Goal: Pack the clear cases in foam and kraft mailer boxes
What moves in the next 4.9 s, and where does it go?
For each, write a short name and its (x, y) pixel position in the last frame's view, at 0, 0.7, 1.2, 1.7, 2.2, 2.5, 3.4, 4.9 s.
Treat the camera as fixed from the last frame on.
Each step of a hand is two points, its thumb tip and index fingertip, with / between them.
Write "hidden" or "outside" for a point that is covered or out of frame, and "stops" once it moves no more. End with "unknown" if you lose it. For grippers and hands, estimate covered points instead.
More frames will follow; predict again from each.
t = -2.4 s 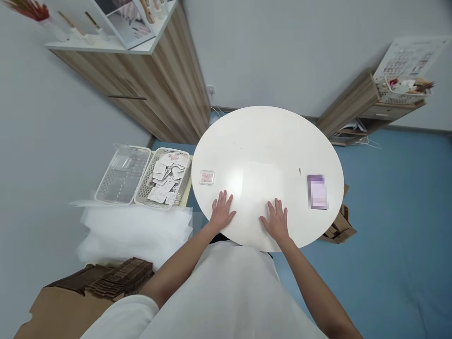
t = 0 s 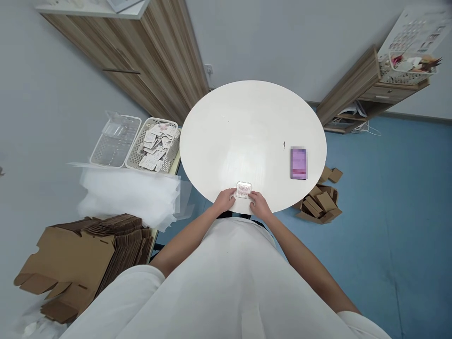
left hand: (233, 198)/(237, 190) (222, 198)/(227, 189) (231, 206)/(236, 186) (226, 195)/(236, 188) (225, 199)/(233, 194) (228, 205)/(232, 199) (223, 181)/(224, 180) (229, 199)/(230, 195)
right hand: (253, 204)/(247, 195) (246, 197)/(240, 187) (243, 199)/(237, 191) (241, 199)/(236, 189) (244, 203)/(239, 196) (243, 208)/(240, 200) (244, 183)/(242, 184) (234, 201)/(235, 198)

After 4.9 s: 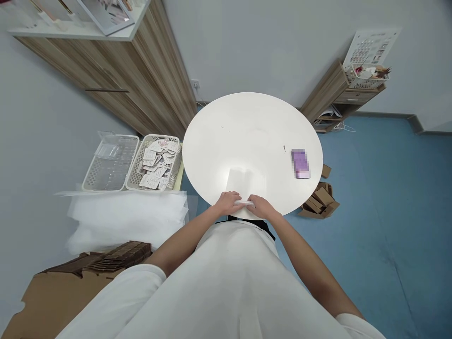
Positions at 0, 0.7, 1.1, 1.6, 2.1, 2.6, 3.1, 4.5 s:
left hand: (244, 206)/(243, 202) (230, 188)/(227, 190) (228, 190)/(225, 188) (247, 214)/(254, 195) (253, 219)/(255, 195) (250, 214)/(254, 196) (244, 215)/(248, 201) (246, 194)/(245, 196)
right hand: (248, 207)/(248, 204) (256, 190)/(256, 188) (263, 189)/(263, 185) (264, 204)/(265, 202) (260, 188)/(264, 186) (252, 190)/(250, 185) (253, 198)/(249, 188) (249, 198)/(245, 190)

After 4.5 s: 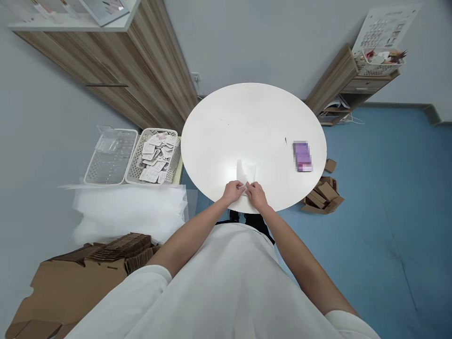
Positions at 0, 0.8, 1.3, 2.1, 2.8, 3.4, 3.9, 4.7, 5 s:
white foam wrapping sheet: (246, 177) (247, 178) (245, 184) (244, 186) (246, 178) (245, 179) (218, 165) (197, 150) (196, 149)
left hand: (244, 188)/(244, 189) (242, 189)/(245, 179) (242, 196)/(246, 185) (240, 199)/(244, 189) (239, 183)/(237, 180) (238, 183)/(235, 180) (211, 170)/(210, 167) (191, 161)/(188, 152) (193, 170)/(189, 162)
right hand: (248, 192)/(244, 184) (249, 186)/(252, 178) (248, 193)/(246, 183) (248, 202)/(245, 189) (247, 178)/(252, 169) (252, 192)/(251, 179) (221, 181)/(222, 168) (201, 168)/(202, 151) (206, 179)/(205, 164)

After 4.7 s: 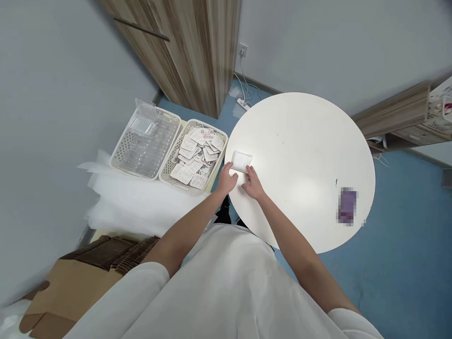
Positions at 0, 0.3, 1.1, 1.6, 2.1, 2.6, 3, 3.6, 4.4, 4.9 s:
brown kraft mailer box: (74, 292) (74, 292) (74, 292) (105, 287) (111, 284) (102, 290) (94, 306) (97, 305) (115, 318) (219, 244)
left hand: (234, 174)/(232, 162) (234, 186)/(231, 175) (199, 264)/(196, 252) (117, 327)/(110, 320) (144, 331)/(129, 309) (144, 328)/(130, 310) (129, 328)/(139, 322) outside outside (179, 304)/(181, 275)
right hand: (243, 186)/(247, 166) (248, 202)/(249, 183) (211, 256)/(203, 251) (142, 297)/(123, 285) (145, 277)/(142, 271) (121, 287)/(123, 279) outside/(112, 323) (131, 327)/(137, 304) (154, 313)/(159, 288) (269, 263)/(262, 241)

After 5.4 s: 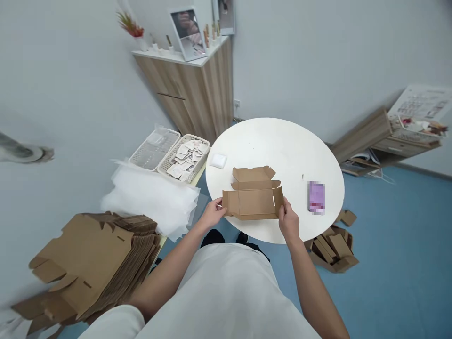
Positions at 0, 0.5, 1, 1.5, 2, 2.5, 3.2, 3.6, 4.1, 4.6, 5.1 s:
brown kraft mailer box: (253, 195) (261, 193) (262, 193) (262, 192) (262, 190) (258, 194) (252, 196) (252, 198) (250, 197) stops
left hand: (227, 209)/(230, 200) (236, 198)/(240, 192) (237, 194)/(236, 184) (242, 210)/(251, 201) (247, 204)/(257, 185) (244, 207)/(254, 191) (226, 204)/(224, 191) (228, 200)/(230, 198) (235, 204)/(232, 196) (232, 203)/(230, 202) (229, 206)/(229, 203)
right hand: (282, 208)/(283, 197) (285, 212)/(283, 207) (285, 214)/(293, 210) (282, 188)/(282, 186) (281, 188)/(277, 189) (265, 208)/(272, 193) (254, 221)/(262, 197) (253, 222)/(262, 198) (245, 222)/(257, 197) stops

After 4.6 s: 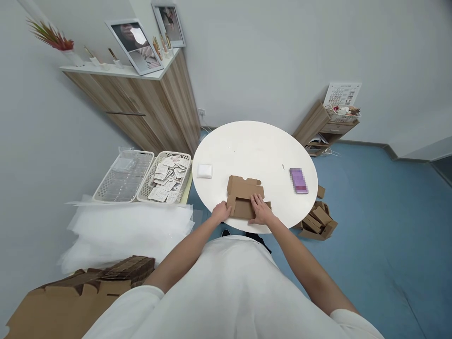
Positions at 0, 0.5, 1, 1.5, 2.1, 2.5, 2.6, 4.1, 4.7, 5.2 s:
brown kraft mailer box: (244, 199) (243, 198) (242, 195) (244, 192) (244, 192) (247, 193) (249, 191) (262, 180) stops
left hand: (230, 207)/(228, 207) (228, 211)/(227, 209) (235, 219)/(229, 194) (234, 216)/(231, 191) (239, 218)/(235, 190) (242, 216)/(236, 191) (243, 214)/(235, 191) (247, 197)/(244, 198) (212, 195)/(209, 195) (198, 175)/(193, 171)
right hand: (248, 224)/(251, 196) (248, 224)/(249, 195) (248, 219)/(249, 192) (264, 201)/(273, 193) (258, 201)/(259, 200) (261, 205)/(262, 207) (263, 205)/(263, 206) (284, 197)/(280, 195) (245, 193)/(245, 189) unknown

